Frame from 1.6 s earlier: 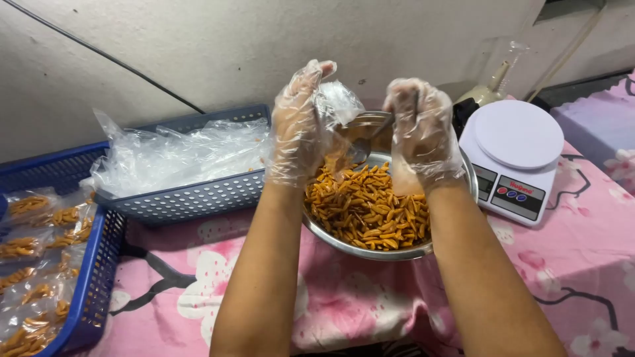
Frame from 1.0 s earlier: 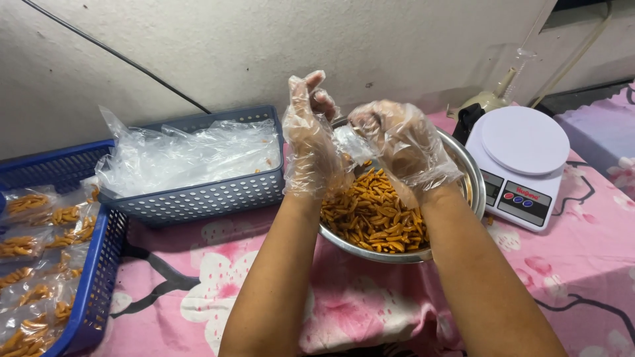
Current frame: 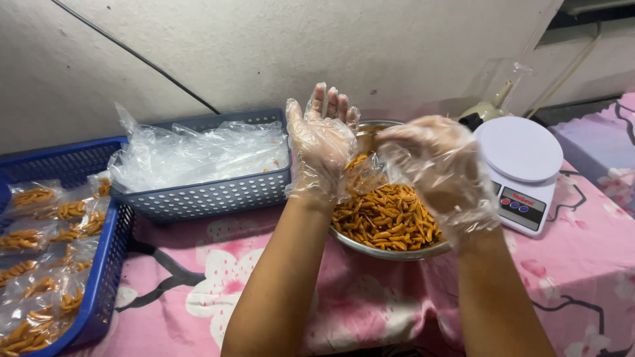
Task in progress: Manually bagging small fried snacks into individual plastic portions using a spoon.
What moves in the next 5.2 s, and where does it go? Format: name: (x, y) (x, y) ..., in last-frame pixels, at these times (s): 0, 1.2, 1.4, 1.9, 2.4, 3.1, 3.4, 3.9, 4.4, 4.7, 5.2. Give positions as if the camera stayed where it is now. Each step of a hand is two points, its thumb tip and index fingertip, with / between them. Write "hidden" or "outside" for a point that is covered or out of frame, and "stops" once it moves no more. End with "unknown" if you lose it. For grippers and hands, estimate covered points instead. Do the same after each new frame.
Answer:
small clear plastic snack bag: (364, 171) (366, 171) (369, 174) (389, 176) (394, 179) (381, 176) (372, 138) (365, 129) (363, 144) (369, 143) (357, 147)
left hand: (290, 101)/(320, 88) (299, 134)/(308, 129) (292, 134)/(298, 125) (393, 159)/(392, 158) (402, 193)/(392, 154) (369, 154)/(367, 141) (333, 134)/(335, 125) (368, 123)/(354, 114) (362, 126)/(358, 126) (367, 137)/(365, 132) (362, 140)/(355, 139)
right hand: (447, 175)/(403, 132) (372, 173)/(378, 156) (390, 165)/(388, 161) (432, 202)/(405, 191) (415, 198)/(416, 186) (405, 169)/(399, 152) (392, 109)/(392, 100) (364, 112)/(375, 109) (375, 131)/(369, 134) (372, 124)/(371, 128) (354, 142)/(364, 132)

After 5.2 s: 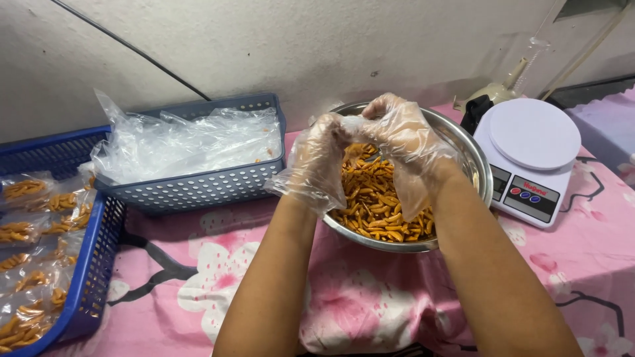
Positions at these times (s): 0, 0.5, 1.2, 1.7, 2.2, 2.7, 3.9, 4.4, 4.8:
small clear plastic snack bag: (354, 136) (350, 133) (332, 126) (332, 127) (333, 127) (334, 129) (354, 134) (345, 129) (350, 128)
left hand: (359, 127)/(353, 127) (342, 119)/(343, 121) (329, 113)/(337, 122) (331, 112)/(338, 120) (333, 109)/(338, 118) (334, 107)/(339, 115) (355, 131)/(350, 133) (345, 123)/(333, 125) (345, 131)/(331, 127)
right hand: (349, 130)/(360, 119) (349, 121)/(346, 110) (361, 149)/(358, 140) (371, 150)/(344, 139) (374, 147)/(356, 132) (403, 160)/(375, 147) (351, 126)/(352, 124) (357, 112)/(349, 124) (372, 113)/(363, 121)

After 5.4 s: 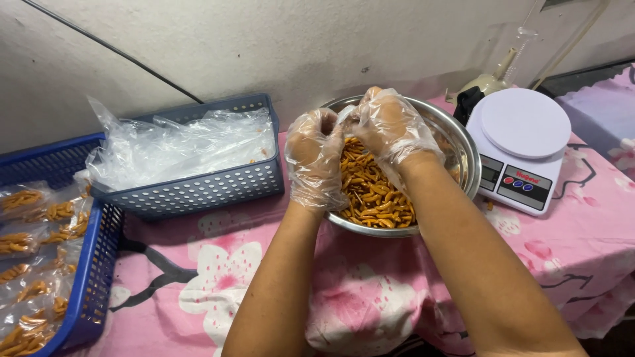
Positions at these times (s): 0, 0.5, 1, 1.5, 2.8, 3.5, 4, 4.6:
metal spoon: hidden (401, 152) (401, 152) (399, 133) (394, 139) (407, 126) (409, 124) (400, 124)
right hand: (357, 117)/(365, 119) (403, 139)/(407, 133) (422, 169)/(432, 170) (416, 124)/(408, 121) (387, 128)/(391, 119) (395, 108)/(393, 116) (411, 86)/(424, 119) (417, 98)/(422, 106)

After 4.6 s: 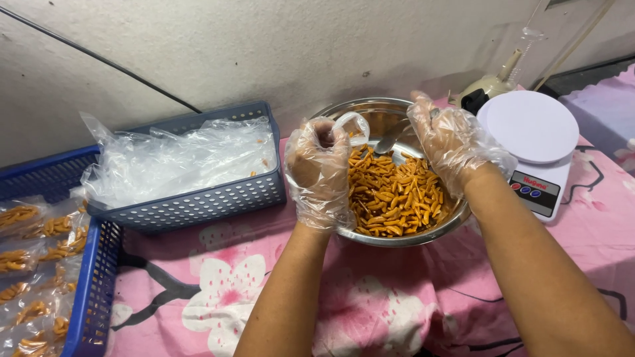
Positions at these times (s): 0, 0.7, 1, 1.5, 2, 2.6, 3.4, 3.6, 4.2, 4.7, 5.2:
metal spoon: (401, 132) (398, 139) (397, 139) (403, 139) (400, 136) (413, 126) (402, 138) (402, 138) (416, 127) (416, 122) (404, 115)
left hand: (335, 129)/(335, 130) (334, 128)/(334, 129) (334, 128)/(334, 128) (334, 130)/(336, 128) (324, 124)/(331, 127) (333, 128)/(333, 127) (333, 128)/(333, 129) (331, 128)/(332, 128) (321, 125)/(322, 124) (331, 128)/(331, 127) (341, 130)/(338, 132)
right hand: (419, 107)/(423, 114) (411, 123)/(436, 139) (411, 142)/(432, 164) (405, 151)/(410, 158) (390, 155)/(398, 141) (422, 100)/(416, 120) (412, 116)/(402, 130) (417, 112)/(403, 129) (440, 93)/(422, 118) (459, 81)/(419, 113) (444, 69)/(408, 98)

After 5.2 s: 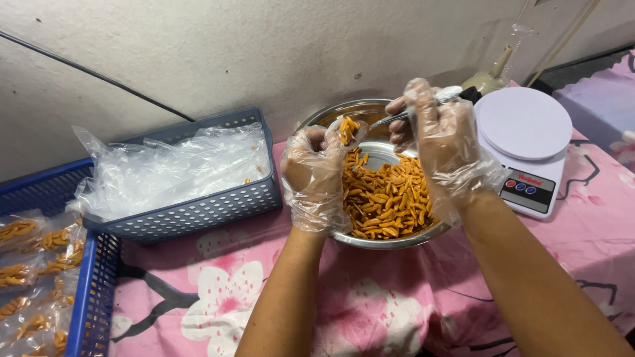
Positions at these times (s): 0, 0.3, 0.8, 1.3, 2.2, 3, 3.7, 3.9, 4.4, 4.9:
small clear plastic snack bag: (343, 135) (343, 141) (342, 141) (345, 138) (347, 135) (347, 137) (344, 140) (343, 137) (333, 145) (352, 136)
metal spoon: (395, 117) hidden hidden hidden (368, 106) (374, 94) (353, 93) (355, 93) (361, 94) (366, 95)
left hand: (332, 134)/(330, 136) (329, 132)/(331, 135) (330, 130)/(331, 133) (333, 132)/(334, 133) (329, 128)/(330, 125) (332, 123)/(335, 119) (327, 125)/(335, 125) (327, 124)/(332, 127) (288, 148)/(321, 125) (341, 122)/(346, 126)
right hand: (431, 71)/(397, 100) (401, 69)/(375, 94) (383, 51)/(367, 76) (350, 36)/(344, 60) (369, 74)/(364, 95) (347, 68)/(347, 86) (312, 79)/(317, 91) (317, 91)/(321, 100) (307, 88)/(313, 96) (331, 85)/(335, 91)

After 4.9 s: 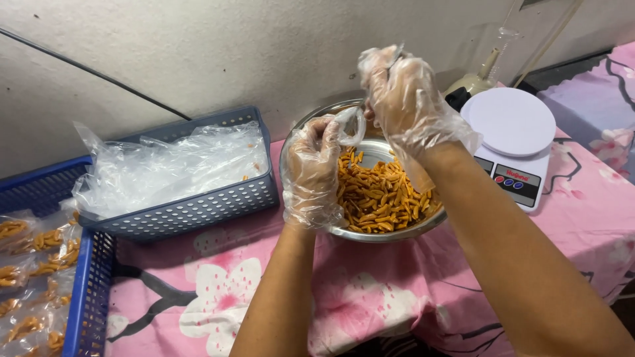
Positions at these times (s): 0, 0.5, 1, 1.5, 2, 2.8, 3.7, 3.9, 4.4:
small clear plastic snack bag: (348, 132) (349, 136) (352, 139) (361, 96) (351, 105) (352, 109) (352, 109) (354, 110) (339, 115)
metal spoon: (363, 91) (368, 92) (363, 106) (404, 68) (409, 67) (408, 75) (411, 77) (421, 72) (481, 36)
left hand: (338, 118)/(342, 123) (337, 119)/(343, 120) (337, 123)/(339, 120) (359, 138)/(319, 93) (336, 114)/(342, 122) (343, 128)/(339, 122) (350, 133)/(344, 118) (350, 135)/(343, 119) (324, 124)/(319, 118)
right hand: (329, 81)/(332, 88) (331, 92)/(335, 96) (344, 100)/(353, 91) (411, 27)/(391, 47) (410, 33)/(408, 45) (413, 58)/(430, 58) (423, 65)/(442, 60) (437, 62)/(474, 55) (523, 10)/(527, 10)

